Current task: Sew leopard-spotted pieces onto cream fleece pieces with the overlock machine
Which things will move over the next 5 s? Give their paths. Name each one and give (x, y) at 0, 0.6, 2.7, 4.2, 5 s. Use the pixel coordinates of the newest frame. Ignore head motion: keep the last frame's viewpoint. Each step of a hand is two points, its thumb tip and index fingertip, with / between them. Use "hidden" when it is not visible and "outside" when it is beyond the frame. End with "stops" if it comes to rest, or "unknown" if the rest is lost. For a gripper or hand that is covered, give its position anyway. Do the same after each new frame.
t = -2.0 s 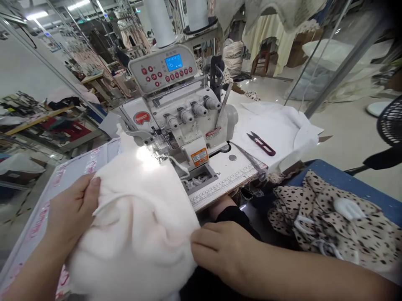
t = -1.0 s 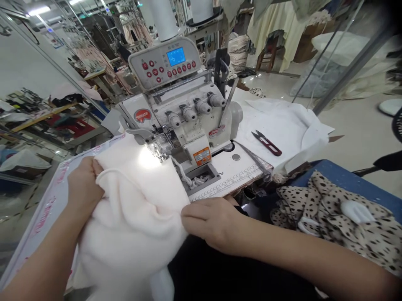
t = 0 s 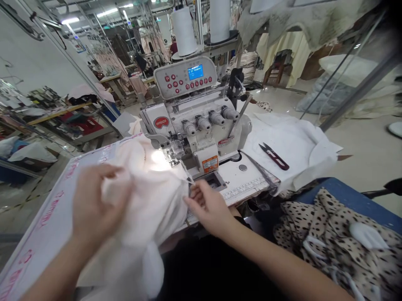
cream fleece piece with leopard-spotted layer: (143, 205) (145, 196) (140, 208) (145, 193) (145, 200)
left hand: (130, 180)/(122, 167) (147, 198)/(149, 191) (157, 264)/(150, 246) (175, 219)/(192, 205) (142, 254)/(155, 243)
right hand: (185, 197)/(189, 192) (175, 234)/(174, 231) unknown

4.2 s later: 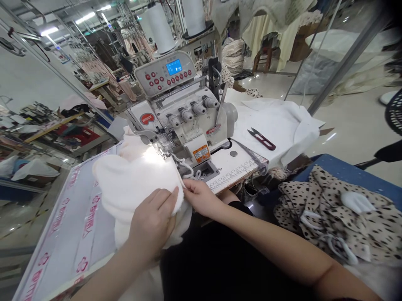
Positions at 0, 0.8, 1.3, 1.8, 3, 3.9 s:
cream fleece piece with leopard-spotted layer: (139, 186) (141, 192) (142, 213) (139, 210) (146, 229) (147, 245)
left hand: (170, 204)/(183, 190) (143, 237)/(154, 227) unknown
right hand: (179, 190)/(178, 198) (172, 241)/(171, 237) (178, 258)/(176, 245) unknown

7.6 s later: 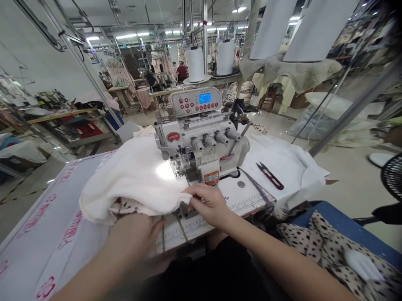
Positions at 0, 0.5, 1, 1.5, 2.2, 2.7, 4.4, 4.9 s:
cream fleece piece with leopard-spotted layer: (133, 180) (129, 177) (130, 177) (130, 177) (126, 177) (119, 176) hidden outside
left hand: (168, 223)/(156, 234) (173, 202)/(181, 196) (176, 205)/(182, 195) (172, 205)/(181, 198) (165, 193)/(176, 184) (167, 168)/(165, 174) unknown
right hand: (193, 199)/(182, 199) (192, 204)/(187, 198) (196, 206)/(188, 208) (191, 205)/(185, 198) (190, 191)/(185, 195) (210, 202)/(202, 198) unknown

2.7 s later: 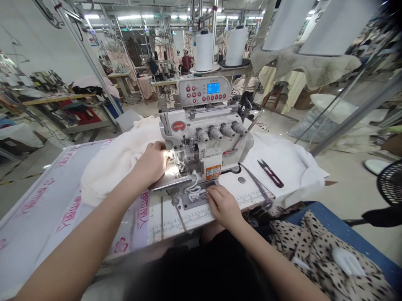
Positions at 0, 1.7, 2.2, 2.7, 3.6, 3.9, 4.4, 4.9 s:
cream fleece piece with leopard-spotted layer: (119, 163) hidden outside hidden hidden outside outside hidden

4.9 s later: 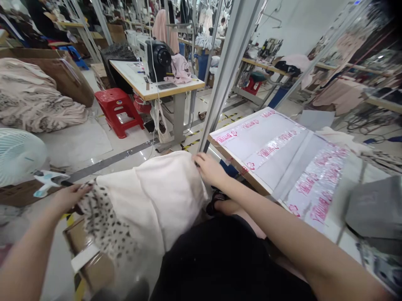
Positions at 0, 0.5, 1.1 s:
cream fleece piece with leopard-spotted layer: (148, 205) (158, 194) (158, 194)
left hand: (91, 186)/(84, 189) (146, 181)/(140, 175) (199, 187)/(200, 181)
right hand: (199, 166)/(192, 159) (257, 228)/(250, 215) (262, 246)/(257, 232)

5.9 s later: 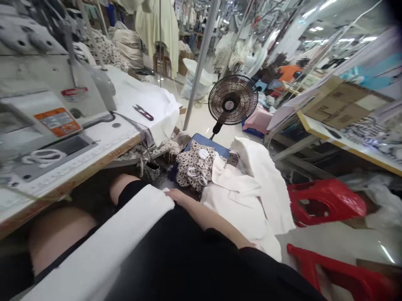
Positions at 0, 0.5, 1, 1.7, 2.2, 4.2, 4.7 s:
plain cream fleece piece: hidden (134, 207) (134, 206) outside outside (60, 188) (60, 188)
leopard-spotted piece with white ear: (201, 161) (201, 161) (201, 161) (201, 161) (201, 161) (201, 139) (114, 193)

